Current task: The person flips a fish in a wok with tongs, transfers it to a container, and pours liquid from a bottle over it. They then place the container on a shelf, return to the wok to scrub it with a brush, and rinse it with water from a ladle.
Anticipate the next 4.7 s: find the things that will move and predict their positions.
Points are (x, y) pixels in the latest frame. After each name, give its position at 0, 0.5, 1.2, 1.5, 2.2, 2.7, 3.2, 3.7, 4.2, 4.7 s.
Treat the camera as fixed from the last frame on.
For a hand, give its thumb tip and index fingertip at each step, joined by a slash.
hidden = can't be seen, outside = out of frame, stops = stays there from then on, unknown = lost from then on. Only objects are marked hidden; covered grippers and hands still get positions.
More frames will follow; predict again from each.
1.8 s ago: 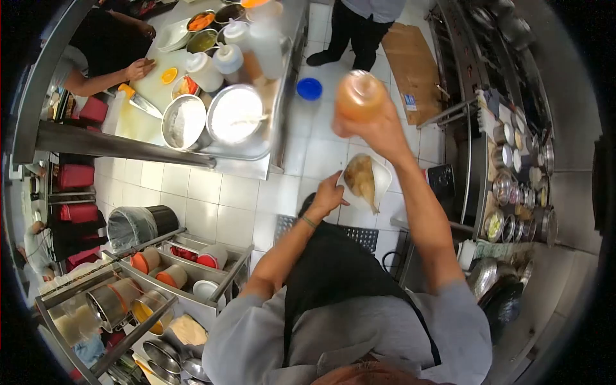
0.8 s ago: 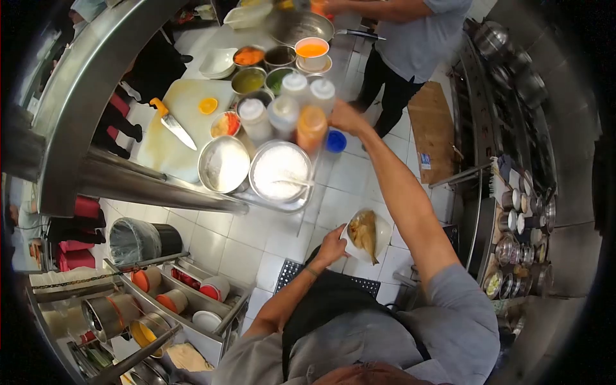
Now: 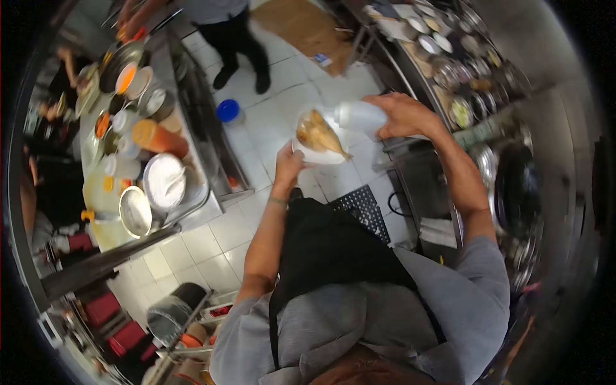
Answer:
translucent white squeeze bottle: (360, 116) (458, 150) (471, 161) (460, 169) (285, 88) (138, 109) (156, 115) hidden hidden hidden
white dish with fish: (321, 137) (408, 146) (432, 160) (408, 147) (293, 162) (267, 177) (298, 163) (409, 227) (416, 291) (365, 316)
left hand: (302, 154)/(304, 136) (385, 152)/(389, 144) (410, 165)/(414, 152) (388, 158)/(391, 145) (281, 180)/(278, 161) (258, 198)/(253, 178) (276, 177)/(281, 161) (378, 214)/(387, 204) (401, 264)/(407, 256) (388, 297)/(394, 288)
right hand: (381, 131)/(364, 101) (470, 158)/(464, 144) (483, 167)/(478, 158) (472, 180)/(467, 159) (283, 112)/(278, 81) (151, 123)/(140, 109) (313, 127)/(310, 112) (415, 242)/(419, 235) (407, 302)/(407, 296) (355, 319)/(353, 316)

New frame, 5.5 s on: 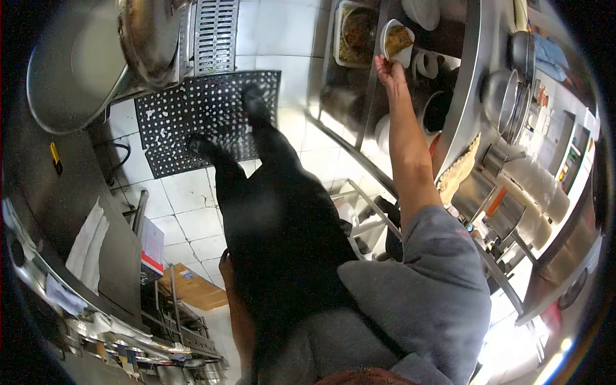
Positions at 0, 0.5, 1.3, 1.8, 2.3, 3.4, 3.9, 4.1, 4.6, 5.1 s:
white dish with fish: (398, 42) (407, 42) (407, 42) (407, 42) (407, 42) (394, 97) (397, 138) (398, 139) (406, 146) (406, 146)
left hand: (231, 253)/(229, 247) (219, 237)/(220, 233) (236, 221)/(215, 213) (238, 219)/(217, 212) (238, 217)/(217, 210) (228, 216)/(209, 205) (225, 218)/(206, 208) (224, 219)/(207, 209) (212, 227)/(209, 219) (211, 234)/(217, 238)
right hand: (389, 57)/(385, 53) (339, 102)/(331, 105) (279, 165)/(275, 181) (280, 165)/(278, 180) (283, 162)/(284, 167) (382, 114)/(377, 109) (391, 146)/(386, 140) (393, 149)/(387, 141) (332, 149)/(319, 154) (333, 123)/(328, 122)

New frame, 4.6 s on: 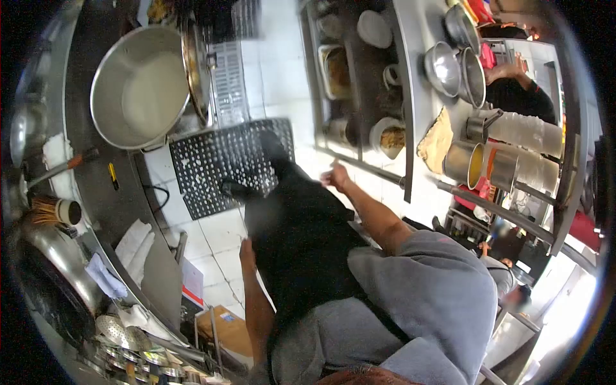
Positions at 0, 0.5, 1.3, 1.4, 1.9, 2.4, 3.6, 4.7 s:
long metal ladle: (56, 170) (56, 170) (56, 170) (56, 170) (45, 168) (49, 162) (50, 159) (48, 151)
large black wok: (53, 289) (53, 289) (53, 289) (53, 289) (53, 289) (53, 289) (46, 292) (56, 303)
small white cloth: hidden (132, 316) (132, 316) (132, 316) (132, 316) (144, 348) (78, 317) (105, 326)
left hand: (248, 239)/(245, 237) (248, 243)/(253, 248) (221, 255)/(227, 257) (212, 270)/(217, 269) (132, 323)/(134, 332) (136, 354)/(129, 339) (72, 315)/(74, 316) (98, 326)/(97, 322)
right hand: (335, 158)/(327, 166) (330, 136)/(327, 137) (284, 160)/(289, 157) (256, 153)/(258, 145) (78, 167)/(65, 156) (78, 160)/(71, 148) (78, 156)/(69, 144) (80, 150)/(67, 140)

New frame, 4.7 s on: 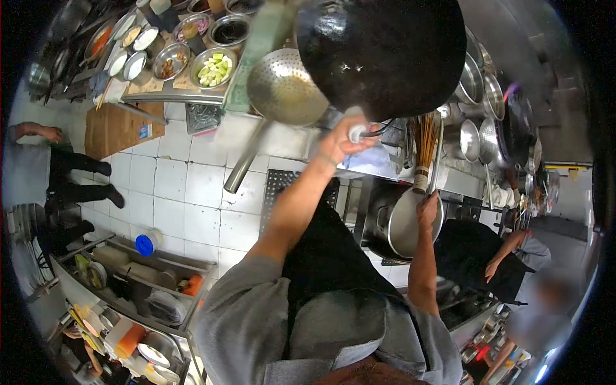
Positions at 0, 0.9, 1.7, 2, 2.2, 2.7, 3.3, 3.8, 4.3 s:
long metal ladle: (438, 154) (495, 76) (495, 56) (486, 70) (475, 91) (409, 55) (464, 63) (493, 80) (501, 80)
large black wok: (380, 50) (374, 30) (374, 29) (373, 35) (370, 32) (375, 33) (380, 34) (388, 42) (391, 39)
small white cloth: (357, 130) (357, 87) (361, 84) (373, 82) (380, 83) (381, 83) (384, 87) (383, 104) (379, 110)
left hand: (366, 124)/(367, 128) (369, 74)/(372, 81) (372, 70)/(373, 73) (377, 71)/(379, 74) (380, 70)/(383, 74) (381, 70)/(384, 74) (384, 74)/(386, 78) (386, 91)/(385, 97) (384, 98)/(386, 104)
right hand: (425, 196)/(436, 190) (494, 108)/(491, 115) (522, 76)/(508, 68) (525, 110)/(510, 102) (513, 138)/(501, 133) (450, 98)/(437, 95) (461, 124)/(463, 111) (479, 146)/(482, 134) (483, 144)/(484, 133)

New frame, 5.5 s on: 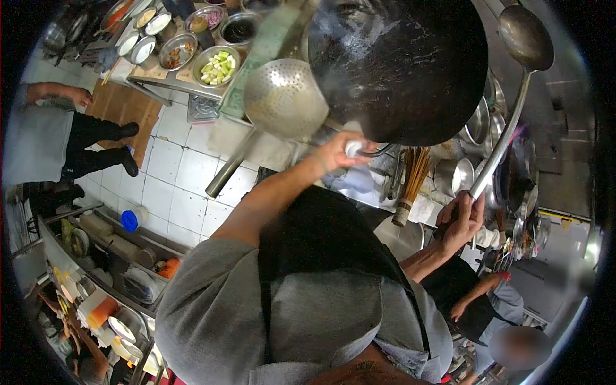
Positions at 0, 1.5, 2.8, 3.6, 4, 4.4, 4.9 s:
long metal ladle: (508, 130) (411, 115) (417, 102) (504, 93) (500, 81) (503, 67) (498, 76)
large black wok: (397, 65) (394, 48) stops
small white cloth: (353, 145) (318, 150) (318, 150) (318, 150) (318, 150) hidden hidden
left hand: (362, 139)/(367, 144) (320, 170)/(307, 143) (338, 205)/(330, 204) (339, 198)/(332, 196) (328, 209)/(328, 210) unknown
right hand: (469, 195)/(475, 181) (393, 175)/(402, 166) (415, 170)/(412, 161) (491, 117)/(488, 118) (506, 85)/(505, 86) (502, 78)/(501, 80) (506, 79)/(506, 80)

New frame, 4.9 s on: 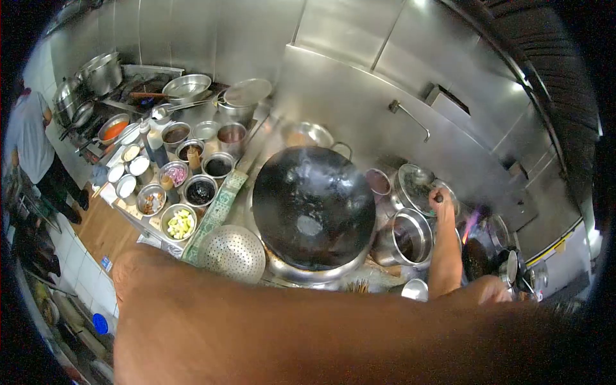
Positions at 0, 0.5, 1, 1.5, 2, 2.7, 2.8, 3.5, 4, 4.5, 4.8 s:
long metal ladle: (428, 187) (431, 183) (427, 184) (427, 194) (436, 191) (405, 225) (398, 233) (432, 207) (431, 203) (450, 199) (430, 214)
small white cloth: hidden hidden hidden hidden hidden (307, 266) (307, 269) (239, 311) stops
perforated metal skimmer: (231, 255) (231, 255) (231, 255) (231, 255) (231, 255) (231, 255) (231, 255) (231, 255) (230, 261) (205, 223) (290, 184)
left hand: (423, 348)/(427, 326) (422, 341)/(429, 321) (421, 342)/(432, 323) (423, 339)/(443, 322) (312, 280)/(312, 264) (313, 271)/(305, 271) (313, 271)/(305, 271) (204, 298)/(190, 277) (208, 327)/(212, 325) (195, 325)/(197, 316) (267, 268)/(259, 271)
right hand: (438, 186)/(437, 187) (430, 198)/(429, 202) (431, 193)/(433, 195) (431, 203)/(431, 205) (453, 197)/(447, 193) (437, 242)/(416, 240) (429, 253)/(411, 252) (430, 237)/(432, 235) (440, 203)/(441, 206) (469, 209)/(467, 208) (456, 232)/(437, 225)

